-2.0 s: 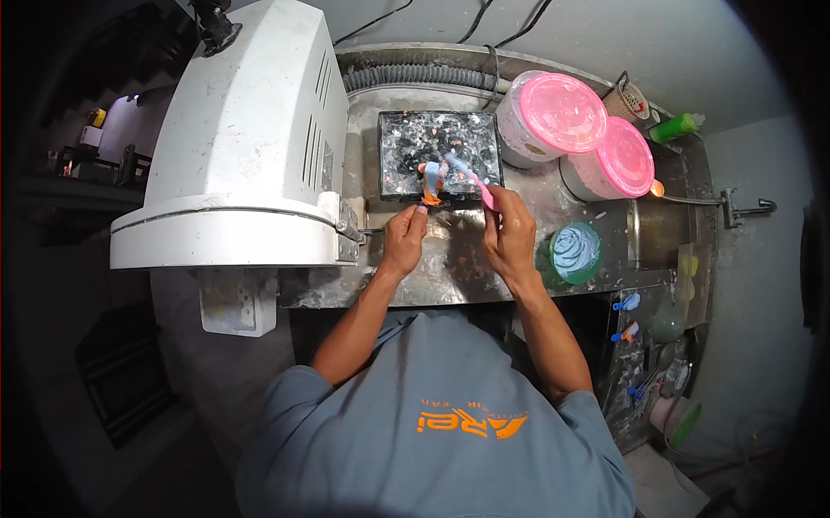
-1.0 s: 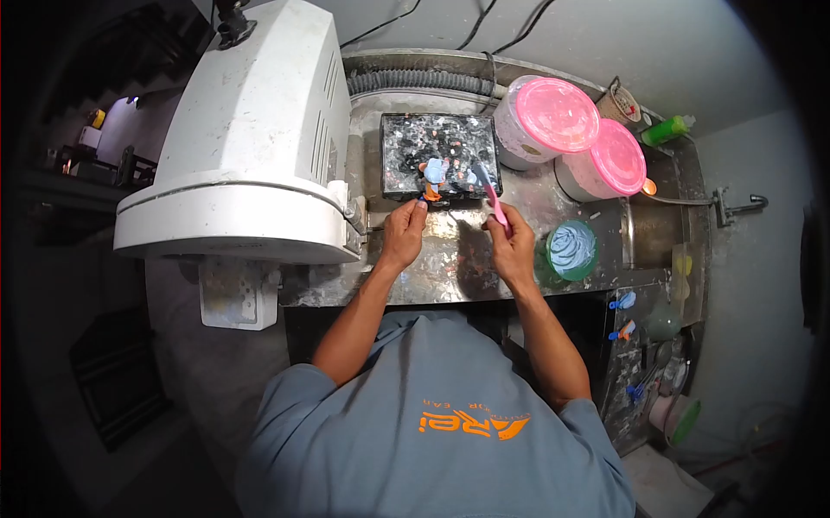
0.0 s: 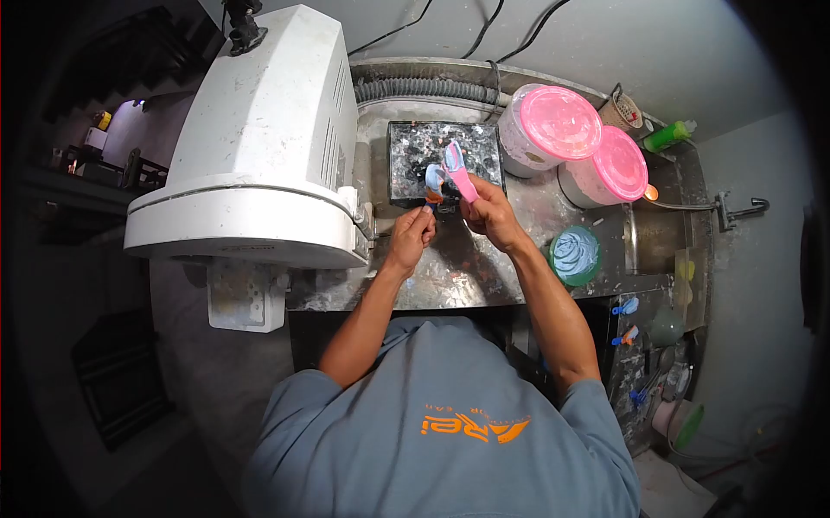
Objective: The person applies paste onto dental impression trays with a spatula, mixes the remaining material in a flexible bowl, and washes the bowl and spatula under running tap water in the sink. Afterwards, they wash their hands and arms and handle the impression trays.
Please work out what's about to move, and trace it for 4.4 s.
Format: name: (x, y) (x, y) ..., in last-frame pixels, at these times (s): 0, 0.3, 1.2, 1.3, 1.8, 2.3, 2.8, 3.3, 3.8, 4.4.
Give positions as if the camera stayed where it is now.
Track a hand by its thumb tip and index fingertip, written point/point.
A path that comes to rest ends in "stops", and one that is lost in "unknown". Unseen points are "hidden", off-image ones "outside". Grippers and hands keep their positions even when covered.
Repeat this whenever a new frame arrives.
pink mixing spatula: (462, 177) (433, 199) (513, 166) (507, 171) (510, 194) (502, 209) (494, 201) (512, 211) (528, 237) (592, 304)
blue-handled tray with orange impression: (434, 188) (431, 191) (456, 212) (455, 210) (441, 190) (441, 188) (455, 199) (466, 207) (449, 196) (524, 231)
left hand: (428, 207)/(429, 227) (427, 209)/(428, 230) (438, 231)/(439, 246) (439, 231)/(443, 242) (432, 209)/(431, 232) (435, 212)/(440, 236) (442, 219)/(441, 240) (450, 227)/(443, 250) (440, 216)/(439, 238) (509, 249)/(499, 268)
right hand: (471, 207)/(446, 176) (458, 219)/(437, 169) (496, 185)/(481, 159) (493, 189)/(483, 159) (492, 210)/(485, 193) (486, 223)/(475, 208) (483, 216)/(475, 195) (501, 215)/(507, 182) (517, 243)/(527, 211) (580, 309)/(575, 290)

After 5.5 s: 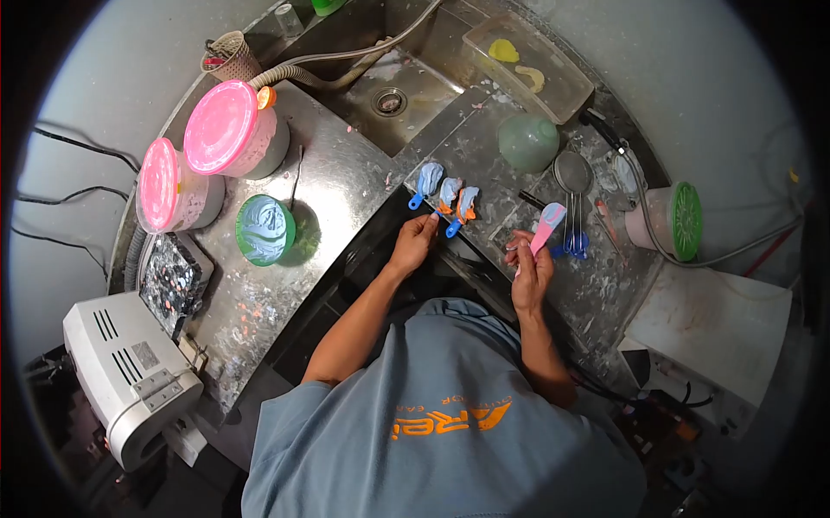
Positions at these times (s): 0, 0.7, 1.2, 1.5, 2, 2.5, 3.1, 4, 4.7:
pink mixing spatula: (543, 232) (570, 228) (335, 219) (295, 205) (281, 229) (252, 248) (199, 274) (247, 217) (302, 217)
blue-handled tray with orange impression: (464, 207) (471, 226) (210, 246) (214, 208) (214, 219) (182, 296) (186, 308) (182, 301) (180, 304)
left hand: (437, 215)/(435, 236) (451, 245)/(454, 265) (221, 275)/(230, 258) (215, 241)/(231, 233) (220, 248)/(235, 253) (195, 319)/(211, 321) (190, 328)/(206, 334) (190, 324)/(206, 326) (189, 324)/(203, 327)
right hand: (525, 242)/(516, 234) (551, 254)/(545, 226) (321, 258)/(311, 234) (278, 236)/(279, 227) (265, 251)/(267, 240) (226, 287)/(225, 276) (194, 300)/(177, 304) (222, 270)/(212, 264) (261, 258)/(263, 241)

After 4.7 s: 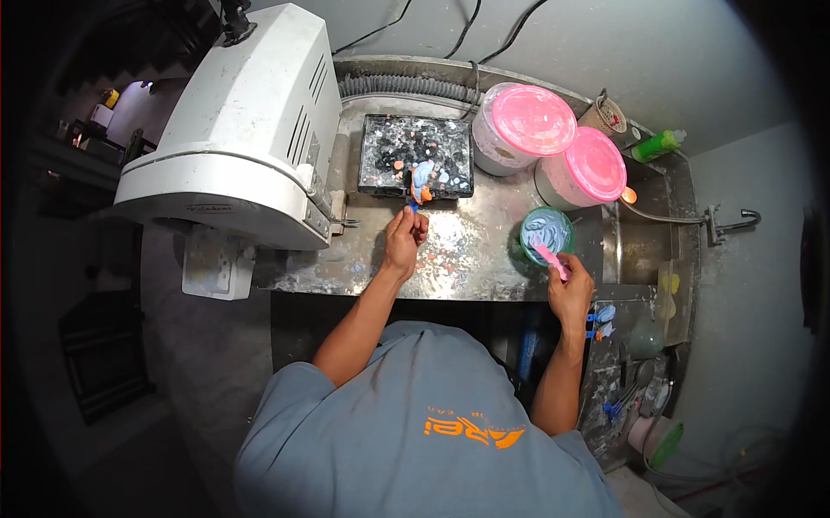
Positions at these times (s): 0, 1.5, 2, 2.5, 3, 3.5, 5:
blue-handled tray with orange impression: (420, 184) (439, 192) (458, 228) (417, 183) (397, 175) (398, 189) (604, 357)
left hand: (406, 206)/(415, 224) (417, 213)/(421, 233) (424, 237)/(432, 257) (403, 206)/(414, 221) (386, 204)/(396, 218) (380, 225)/(387, 237) (591, 359)/(582, 372)
right hand: (555, 266)/(561, 257) (546, 250)/(551, 237) (515, 240)/(481, 200) (477, 245)/(470, 201) (454, 227)/(453, 217) (483, 200)/(466, 193) (620, 390)/(637, 381)

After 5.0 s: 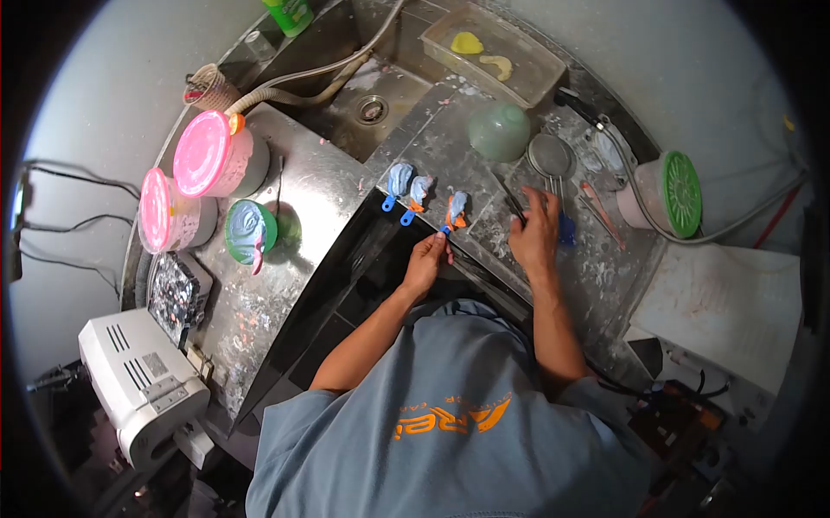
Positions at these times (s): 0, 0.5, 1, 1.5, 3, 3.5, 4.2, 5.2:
pink mixing spatula: (258, 254) (258, 254) (258, 254) (270, 258) (225, 264) (231, 226) (237, 275) (229, 236)
green flexible mixing bowl: (250, 231) (250, 231) (250, 231) (254, 252) (224, 244) (232, 241) (221, 232) (205, 231)
black-handled knife: (512, 199) (522, 208) (523, 219) stops
left hand: (442, 231)/(450, 251) (421, 249)/(424, 265) (206, 259)/(216, 250) (209, 256)/(233, 240) (182, 256)/(203, 221) (187, 249)/(215, 213) (179, 250)/(196, 207) (166, 245)/(184, 213)
right hand: (519, 219)/(526, 189) (530, 229)/(537, 200) (321, 249)/(312, 221) (257, 245)/(269, 199) (250, 275)/(229, 261) (249, 235)/(224, 220) (238, 282)/(229, 266) (273, 252)/(236, 240)

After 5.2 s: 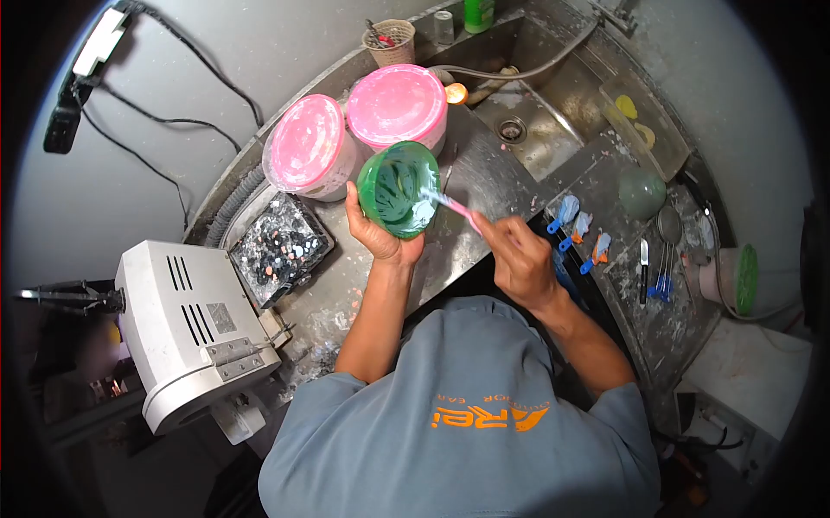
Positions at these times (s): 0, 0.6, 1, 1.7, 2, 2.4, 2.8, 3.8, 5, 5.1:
pink mixing spatula: (456, 207) (497, 260) (608, 262) (592, 242) (591, 234) (589, 237) (588, 224) (599, 227) (477, 252) (474, 255)
green flexible mixing bowl: (399, 189) (469, 200) (461, 202) (444, 211) (441, 213) (435, 212) (438, 212) (439, 218) (453, 223) (451, 227)
left hand: (347, 184)/(384, 157) (434, 186)/(454, 170) (424, 184)/(454, 175) (407, 194)/(436, 185) (404, 195)/(433, 184) (397, 195)/(425, 184) (402, 195)/(432, 185) (401, 199)/(431, 190) (420, 205)/(451, 197) (419, 209)/(450, 200)
right hand: (499, 241)/(476, 215) (514, 270)/(496, 254) (606, 285)/(609, 271) (583, 268)/(598, 247) (577, 264)/(596, 241) (576, 275)/(594, 251) (577, 257)/(595, 234) (589, 255)/(608, 234) (566, 245)/(549, 245) (567, 246)/(551, 246)

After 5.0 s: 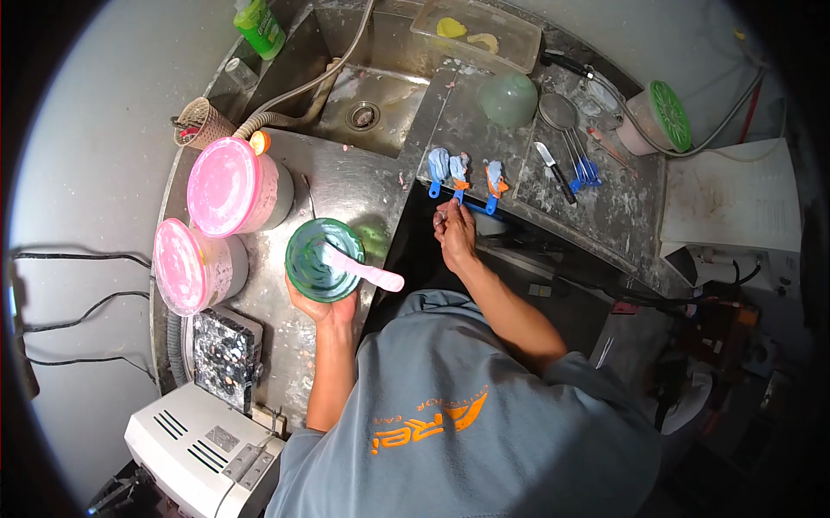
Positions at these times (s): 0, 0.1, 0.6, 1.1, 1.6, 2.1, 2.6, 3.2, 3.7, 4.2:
pink mixing spatula: (362, 269) (362, 273) (365, 276) (372, 278) (369, 265) (369, 231) (356, 257) (367, 249) (349, 235) (348, 255)
green flexible mixing bowl: (324, 259) (326, 262) (329, 264) (335, 265) (332, 254) (341, 248) (333, 243) (321, 245) (325, 233) (321, 249)
left hand: (288, 263)/(308, 237) (290, 266)/(310, 240) (289, 265)/(314, 240) (296, 267)/(317, 242) (280, 260)/(314, 230) (289, 249)/(325, 222) (279, 246)/(316, 215) (273, 256)/(291, 215) (286, 242)/(310, 208) (265, 258)/(303, 221)
right hand: (456, 199)/(440, 209) (458, 200)/(443, 209) (456, 205)/(444, 215) (461, 202)/(448, 211) (439, 219)/(422, 243) (402, 246)/(382, 225) (397, 260)/(362, 249) (399, 269)/(381, 249) (398, 258)/(365, 238) (382, 257)/(348, 251)

